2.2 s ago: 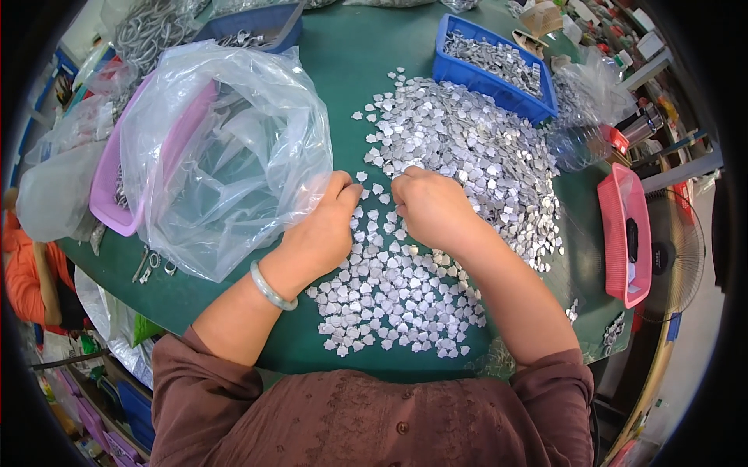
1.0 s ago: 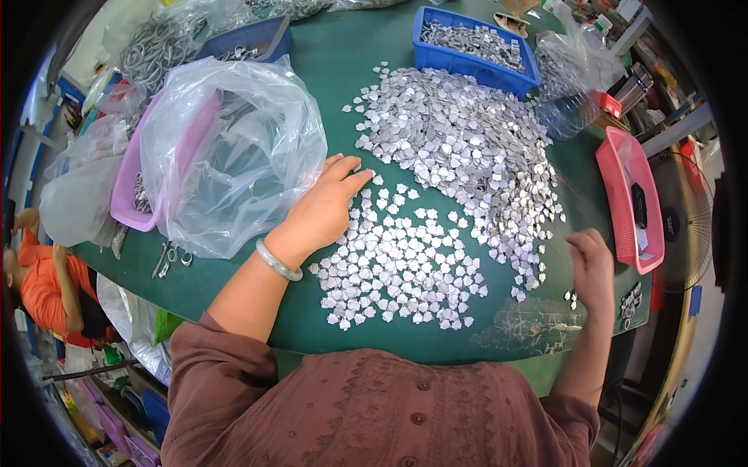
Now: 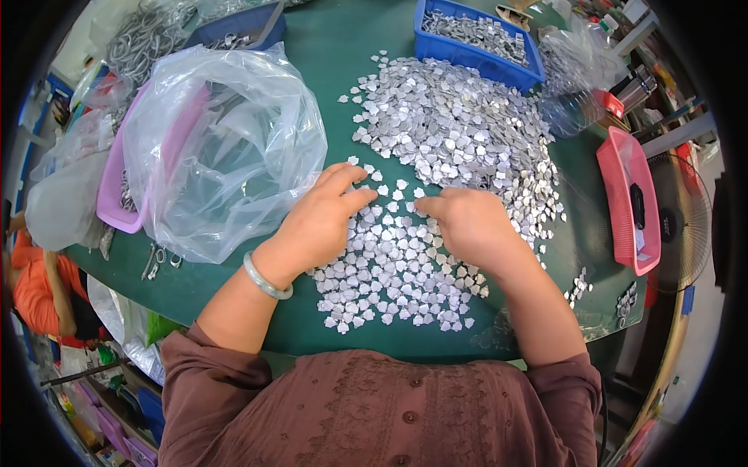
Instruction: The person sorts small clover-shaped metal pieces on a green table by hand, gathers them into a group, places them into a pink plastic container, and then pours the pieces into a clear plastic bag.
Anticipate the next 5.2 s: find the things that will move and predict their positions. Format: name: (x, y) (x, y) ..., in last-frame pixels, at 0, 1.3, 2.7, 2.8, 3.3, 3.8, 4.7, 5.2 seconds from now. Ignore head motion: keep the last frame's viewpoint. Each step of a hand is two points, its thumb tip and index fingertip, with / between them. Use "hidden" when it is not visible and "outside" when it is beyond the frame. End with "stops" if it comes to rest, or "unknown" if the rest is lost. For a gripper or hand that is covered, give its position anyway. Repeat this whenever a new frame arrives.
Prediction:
bunch of clover-shaped metal pieces: (395, 269) (395, 268) (370, 279) (370, 272) (372, 285) (357, 304) stops
left hand: (340, 207)/(372, 197) (360, 330)/(378, 230) (364, 317)/(358, 219) (370, 309)/(360, 214) (386, 284)/(355, 205) (193, 421)/(199, 421) outside outside
right hand: (447, 222)/(420, 202) (420, 324)/(423, 254) (381, 308)/(365, 221) (378, 301)/(363, 221) (380, 287)/(360, 213) (354, 277)/(326, 249) (346, 236)/(318, 215) (330, 322)/(317, 303)

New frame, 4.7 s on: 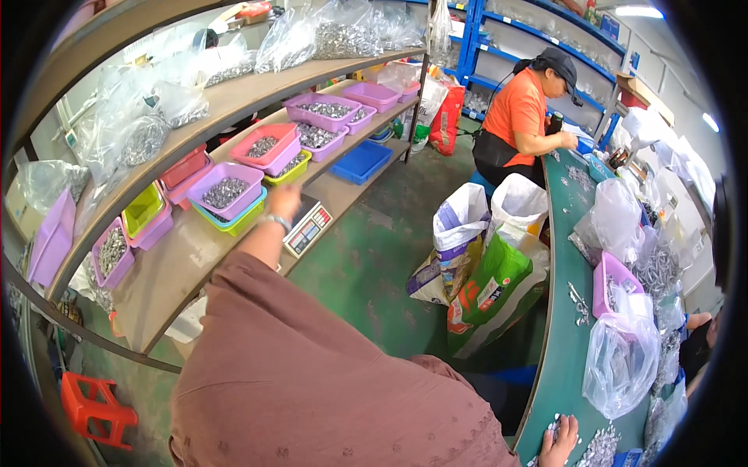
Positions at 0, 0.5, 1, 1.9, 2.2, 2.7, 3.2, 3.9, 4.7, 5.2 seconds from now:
pink plastic basket: (183, 167) (183, 167) (183, 167) (183, 167) (183, 167) (183, 167) (193, 171) (201, 169) (254, 144) (460, 268)
left hand: (296, 182)/(295, 190) (197, 195)/(195, 197) (67, 217)/(54, 208) (82, 193)/(71, 181) (264, 273)/(261, 266) (209, 181)/(200, 179) (188, 184)/(176, 165) (202, 178)/(194, 172) (236, 174)/(232, 165) (385, 262)/(395, 254)
right hand: (549, 432)/(565, 416) (499, 414)/(510, 406) (507, 405)/(521, 398) (508, 409)/(519, 406) (507, 418)/(515, 416) (515, 431)/(519, 430) (528, 436)/(522, 422) (524, 440)/(521, 437) (513, 430)/(512, 423) (495, 366)/(510, 331)

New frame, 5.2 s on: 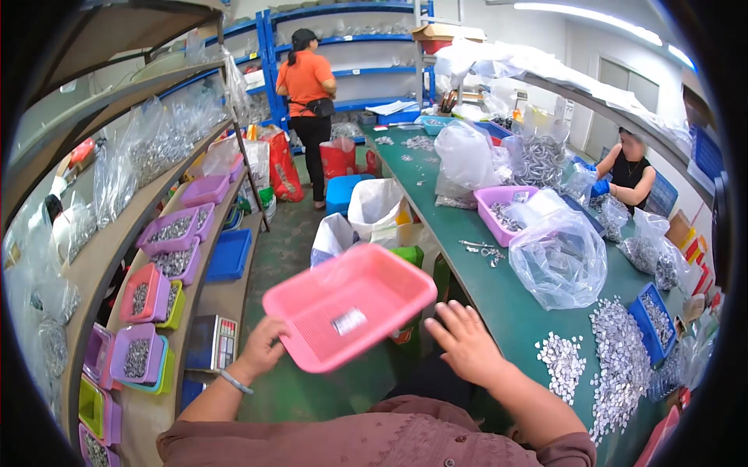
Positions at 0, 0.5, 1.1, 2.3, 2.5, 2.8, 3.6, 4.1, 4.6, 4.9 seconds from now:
pink plastic basket: (349, 306) (403, 324) (458, 362) (476, 387) (478, 391) (479, 391) (480, 388) (479, 385) (463, 366) (420, 338)
bunch of clover-shaped metal pieces: (561, 364) (561, 364) (561, 364) (535, 354) (507, 375) (499, 375) (480, 397) (474, 387) (448, 370) (401, 347)
left hand: (285, 345)/(288, 333) (335, 348)/(324, 334) (437, 358)/(436, 354) (457, 380)/(467, 381) (453, 381)/(463, 382) (454, 382)/(463, 381) (455, 379)/(466, 378) (453, 378)/(463, 378) (427, 364)/(438, 364) (364, 340)/(376, 335)
right hand: (444, 356)/(430, 325) (424, 365)/(430, 362) (474, 403)/(486, 391) (490, 384)/(517, 363) (542, 353)/(559, 337) (552, 340)/(569, 324) (468, 379)/(477, 355) (485, 382)/(509, 355) (454, 399)/(467, 365) (471, 361)/(498, 337)

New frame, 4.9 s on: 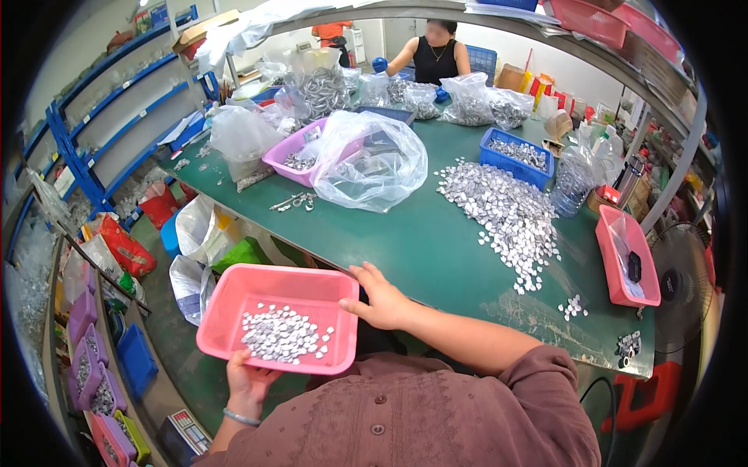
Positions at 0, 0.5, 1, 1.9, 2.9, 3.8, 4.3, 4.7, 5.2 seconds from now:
pink plastic basket: (278, 318) (311, 231) (426, 125) (372, 114) (296, 114) (337, 121) stops
large clear plastic bag: (369, 161) (369, 161) (369, 161) (368, 159) (399, 155) stops
bunch of clover-shaped metal pieces: (282, 334) (304, 254) (427, 140) (368, 159) hidden (397, 157) stops
left hand: (248, 350)/(259, 338) (264, 278)/(283, 258) (357, 191)/(358, 203) (368, 181)/(373, 197) (288, 135)/(298, 141) (436, 240)/(450, 223) (457, 266)/(472, 254) (442, 254)/(457, 246) (433, 251)/(449, 249)
right hand: (340, 305)/(355, 267) (379, 208)/(391, 188) (467, 99)/(482, 74) (386, 133)/(353, 91) (484, 285)/(479, 253) (506, 315)/(522, 282) (460, 289)/(481, 261) (469, 283)/(471, 260) (476, 277)/(478, 265)

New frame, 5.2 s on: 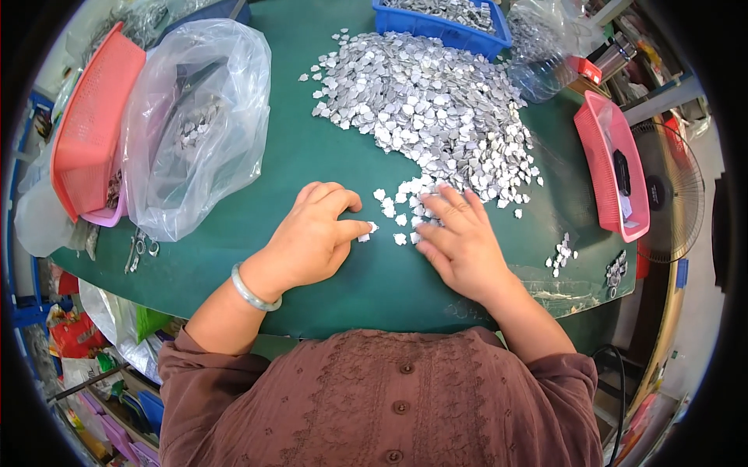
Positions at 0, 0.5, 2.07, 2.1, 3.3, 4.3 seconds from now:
left hand: (343, 231)/(367, 224) (326, 240)/(354, 240) (344, 209)/(374, 196) (344, 208)/(375, 194) (360, 229)/(385, 215) (369, 240)/(398, 232)
right hand: (424, 246)/(421, 224) (431, 250)/(417, 236) (399, 240)/(392, 212) (400, 241)/(393, 213) (450, 228)/(432, 213) (445, 255)/(419, 235)

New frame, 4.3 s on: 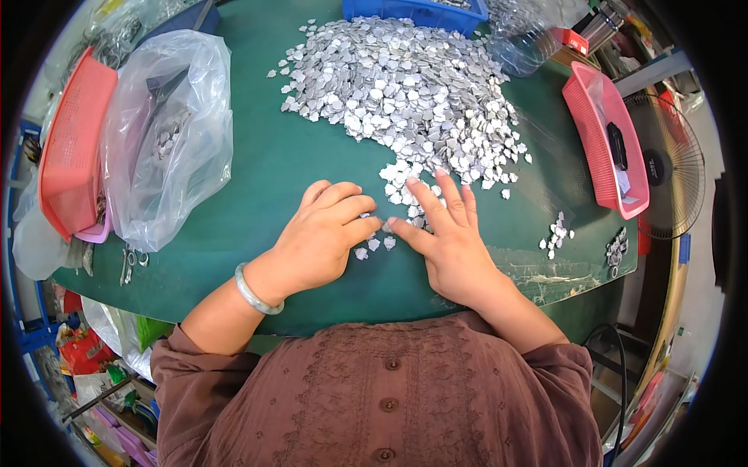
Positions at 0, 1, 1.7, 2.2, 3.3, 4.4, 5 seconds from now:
left hand: (347, 233)/(376, 223) (373, 239)/(396, 230) (380, 248)/(403, 241) (383, 251)/(411, 242) (398, 263)/(424, 257) (374, 232)/(403, 219) (372, 235)/(399, 225)
right hand: (430, 243)/(400, 224) (454, 258)/(433, 245) (455, 256)/(429, 240) (472, 255)/(455, 240) (463, 260)/(440, 239) (462, 227)/(440, 208) (447, 242)/(428, 233)

